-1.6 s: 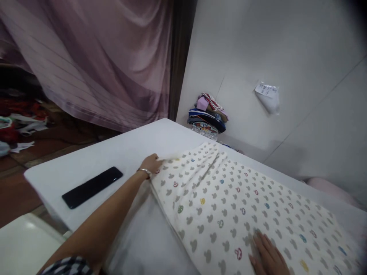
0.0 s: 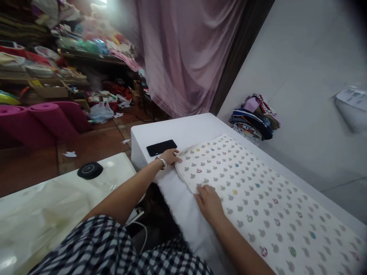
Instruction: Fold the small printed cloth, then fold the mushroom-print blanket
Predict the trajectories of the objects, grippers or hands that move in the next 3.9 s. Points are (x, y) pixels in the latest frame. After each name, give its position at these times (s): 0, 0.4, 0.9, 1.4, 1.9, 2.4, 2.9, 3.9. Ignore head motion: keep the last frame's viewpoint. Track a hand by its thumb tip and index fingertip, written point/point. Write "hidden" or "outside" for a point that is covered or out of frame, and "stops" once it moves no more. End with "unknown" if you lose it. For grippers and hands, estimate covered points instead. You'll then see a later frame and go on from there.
white mushroom-print blanket: (261, 199) (261, 196) (260, 195) (256, 188) (252, 182) (253, 183) (254, 183) (260, 192)
left hand: (183, 161)/(180, 153) (183, 161)/(179, 156) (183, 161)/(179, 158) (185, 163)/(184, 161) (182, 155)/(178, 158) (181, 152)/(181, 154) (180, 153)/(181, 155) (174, 155)/(173, 157)
right hand: (197, 195)/(196, 190) (193, 191)/(192, 190) (192, 182)/(190, 186) (184, 151)/(184, 157) (186, 156)/(186, 156) (181, 155)/(180, 155) (181, 155)/(180, 156) (179, 200)/(181, 181)

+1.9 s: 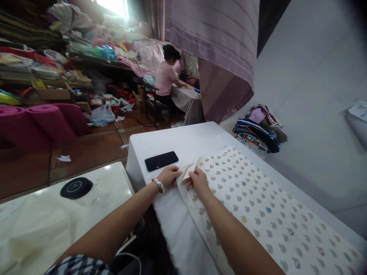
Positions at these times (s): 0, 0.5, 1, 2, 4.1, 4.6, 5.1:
white mushroom-print blanket: (270, 214) (272, 216) (273, 217) (278, 224) (244, 196) (239, 199) (247, 193)
left hand: (184, 172)/(180, 175) (184, 168)/(183, 171) (183, 170)/(184, 172) (176, 171)/(175, 173) unknown
right hand: (189, 173)/(189, 173) (183, 173)/(183, 172) (183, 172)/(183, 173) (180, 233)/(183, 205) (229, 140)/(229, 142) (224, 142)/(224, 140) (227, 162)/(225, 162)

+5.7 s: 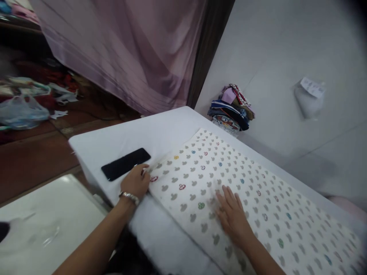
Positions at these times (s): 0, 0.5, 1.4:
white mushroom-print blanket: (252, 200) (266, 217) (282, 236)
left hand: (146, 173)/(148, 166) (149, 174)/(150, 167) (190, 201)/(188, 203)
right hand: (216, 213)/(214, 195) outside outside

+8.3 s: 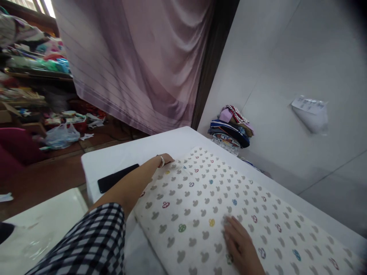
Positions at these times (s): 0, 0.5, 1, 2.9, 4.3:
white mushroom-print blanket: (244, 214) (243, 214) (243, 213) hidden (230, 223)
left hand: (175, 161)/(172, 163) (169, 167)/(167, 168) (171, 163)/(166, 166) unknown
right hand: (228, 238)/(224, 226) (225, 241)/(221, 228) (226, 240)/(220, 228) outside (144, 192)/(145, 192)

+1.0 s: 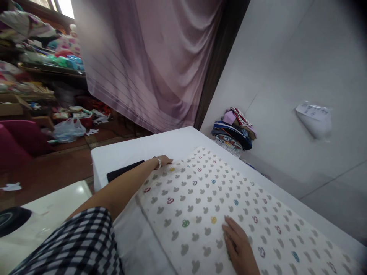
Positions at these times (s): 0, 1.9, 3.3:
white mushroom-print blanket: (244, 212) hidden (232, 219)
right hand: (226, 237)/(222, 225) outside/(177, 268) (151, 187)/(152, 187)

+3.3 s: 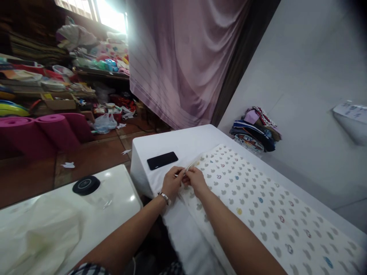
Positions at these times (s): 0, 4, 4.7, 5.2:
white mushroom-print blanket: (264, 208) (281, 238) (284, 248) (287, 253)
left hand: (184, 170)/(185, 171) (217, 162)/(216, 158) (223, 143)/(220, 139) (224, 145)/(220, 143)
right hand: (185, 173)/(185, 173) outside/(340, 265) (340, 229)/(335, 222) (337, 226)/(333, 227)

